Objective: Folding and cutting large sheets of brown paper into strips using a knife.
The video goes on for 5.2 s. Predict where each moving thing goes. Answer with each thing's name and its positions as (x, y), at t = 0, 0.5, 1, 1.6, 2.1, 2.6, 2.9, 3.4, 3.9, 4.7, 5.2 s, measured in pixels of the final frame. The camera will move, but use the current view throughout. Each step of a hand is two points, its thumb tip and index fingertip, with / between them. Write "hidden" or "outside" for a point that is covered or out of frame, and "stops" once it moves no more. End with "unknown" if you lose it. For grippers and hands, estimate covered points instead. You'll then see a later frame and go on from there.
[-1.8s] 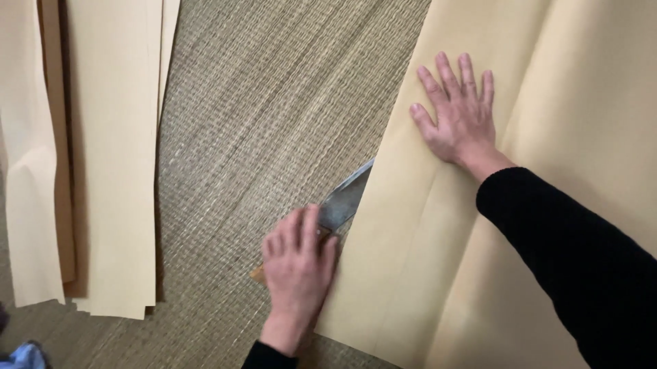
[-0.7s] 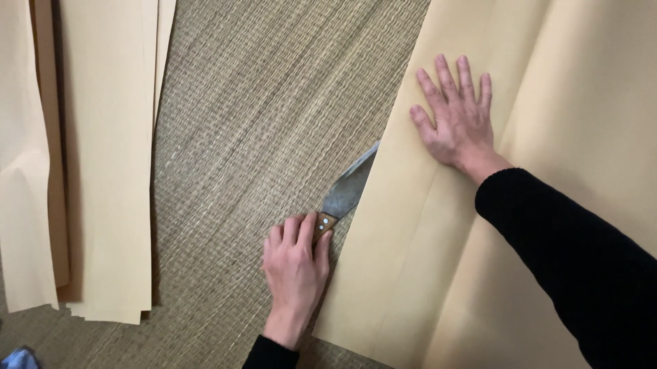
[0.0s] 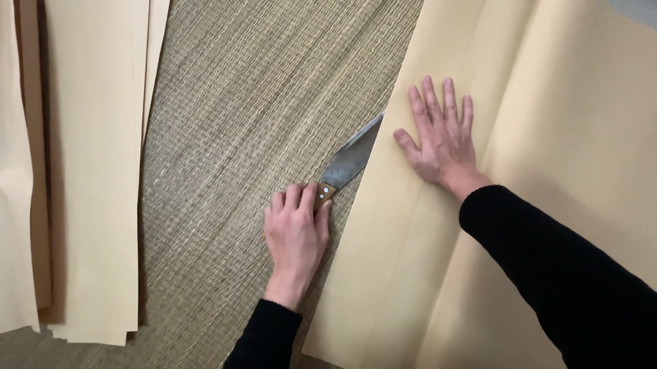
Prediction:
knife with wooden handle: (341, 171) (347, 164) (354, 134) (372, 95) (372, 96) (381, 65) (389, 46) (395, 17) outside (328, 64) (283, 216)
left hand: (329, 205)/(316, 186) (336, 196)/(323, 178) (344, 167)/(331, 147) (358, 130)/(346, 111) (364, 129)/(347, 110) (373, 99)/(357, 82) (378, 83)/(363, 65) (382, 53)/(367, 39) (390, 31)/(375, 17) (326, 109)/(307, 98) (294, 268)/(268, 241)
right hand: (396, 132)/(412, 90) (396, 133)/(416, 86) (397, 130)/(418, 80) (397, 128)/(420, 78) (399, 126)/(420, 76) (397, 126)/(420, 75) (396, 124)/(419, 75) (393, 124)/(415, 73) (392, 124)/(415, 72) (402, 126)/(413, 124) (402, 148)/(418, 150)

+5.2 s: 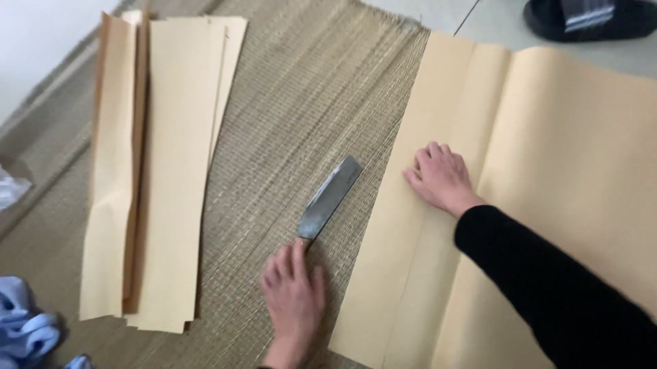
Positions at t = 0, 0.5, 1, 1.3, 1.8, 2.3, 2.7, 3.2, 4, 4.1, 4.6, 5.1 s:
knife with wooden handle: (311, 224) (315, 211) stops
large brown paper sheet: (524, 210) (524, 210) (524, 210) (524, 210) (524, 210) (524, 210) (524, 210) (524, 210) (483, 198) (483, 199) (497, 203) (501, 229)
brown paper strip: (406, 200) (406, 200) (374, 202) (366, 204) (247, 218) (148, 228) (151, 198) (197, 241) stops
left hand: (319, 269)/(298, 242) (352, 326)/(323, 290) (308, 331)/(307, 321) (281, 339)/(284, 318) outside outside (147, 317)/(119, 320) (334, 287)/(332, 267) (358, 301)/(354, 267) (362, 311)/(359, 271) (400, 313)/(401, 275) (378, 330)/(387, 293)
right hand: (409, 170)/(424, 172) (413, 257)/(408, 229) (396, 245)/(409, 234) (393, 204)/(386, 207) (266, 182)/(270, 148) (179, 293)/(184, 251) (250, 304)/(234, 281) (406, 278)/(406, 241) (415, 292)/(409, 249) (412, 292)/(406, 250) (405, 259)/(414, 262) (415, 268)/(424, 268)

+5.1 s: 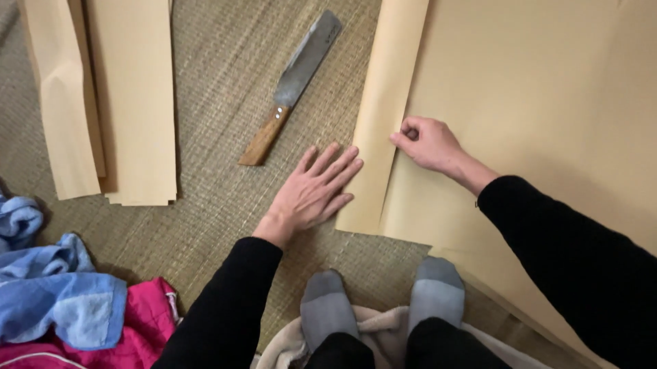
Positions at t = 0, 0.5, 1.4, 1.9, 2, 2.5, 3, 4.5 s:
large brown paper sheet: (488, 97) (493, 110) (494, 121) (497, 125) (497, 126) (498, 125) (502, 117) (485, 107)
left hand: (351, 196)/(360, 159) (357, 207)/(365, 164) (353, 217)/(363, 174) (352, 218)/(364, 176) (352, 217)/(364, 175) (352, 217)/(364, 176) (351, 216)/(361, 178) (347, 216)/(355, 179)
right hand: (393, 141)/(403, 142) (394, 156)/(407, 156) (404, 155)/(415, 158) (404, 158)/(416, 160) (404, 159)/(416, 161) (404, 160)/(416, 162) (402, 159)/(415, 162) (364, 153)/(349, 132)

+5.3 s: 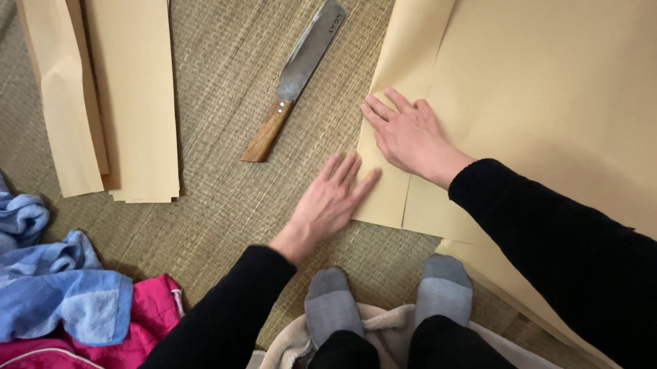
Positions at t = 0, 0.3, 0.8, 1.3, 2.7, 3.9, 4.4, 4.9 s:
large brown paper sheet: (503, 97) (502, 97) (504, 83) (498, 82) (505, 74) (507, 65) (510, 65) (521, 59)
left hand: (347, 199)/(375, 169) (340, 243)/(368, 214) (353, 205)/(363, 176) (363, 168)/(367, 129) (364, 159)/(370, 119) (384, 54)/(386, 15) stops
right hand: (378, 132)/(363, 106) (376, 133)/(362, 107) (371, 135)/(364, 107) (372, 114)/(361, 93) (380, 36)/(377, 1) outside outside outside

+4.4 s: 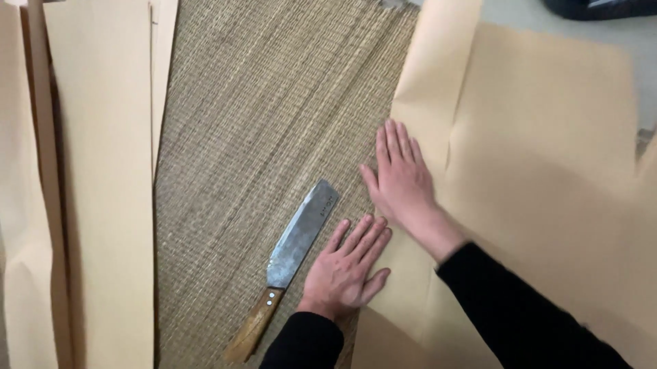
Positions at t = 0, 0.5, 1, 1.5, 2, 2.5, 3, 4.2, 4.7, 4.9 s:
large brown paper sheet: (503, 215) (513, 211) (515, 213) (511, 214) (510, 208) (499, 237) stops
left hand: (388, 271)/(387, 227) (388, 271)/(388, 228) (387, 268)/(387, 226) (387, 265)/(386, 224) (386, 265)/(385, 223) (385, 273)/(385, 229) (389, 278)/(393, 236) outside outside outside
right hand: (363, 167)/(384, 128) (369, 143)/(390, 106) (373, 105)/(396, 66) (376, 62)/(399, 26) (375, 55)/(399, 20) (364, 131)/(386, 96) (380, 280)/(389, 237) (385, 333)/(388, 291) stops

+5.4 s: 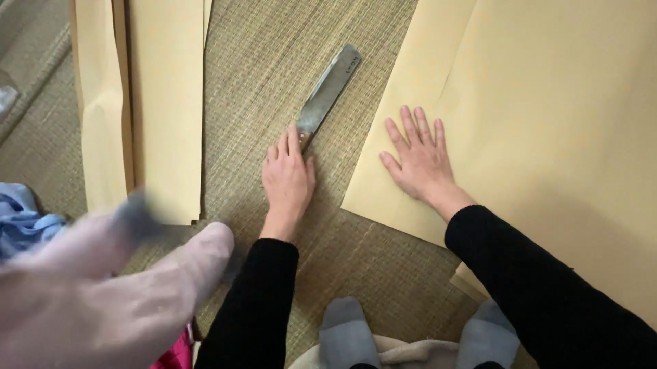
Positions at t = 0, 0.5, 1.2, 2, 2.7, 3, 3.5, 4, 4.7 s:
knife with wooden handle: (311, 118) (314, 206) (342, 285) (333, 271) (334, 269) (326, 278) (327, 267) (326, 273) (330, 259)
left hand: (310, 162)/(292, 126) (316, 239)/(288, 219) (332, 312)/(319, 294) (331, 298)/(314, 284) (331, 296)/(314, 281) (323, 305)/(307, 291) (324, 292)/(308, 279) (322, 300)/(307, 285) (326, 284)/(311, 270)
right hand: (383, 156)/(388, 123) (384, 157)/(384, 127) (383, 163)/(385, 130) (378, 168)/(381, 135) (379, 173)/(382, 139) (378, 174)/(382, 139) (378, 176)/(381, 142) (376, 185)/(380, 151) (375, 193)/(383, 153)

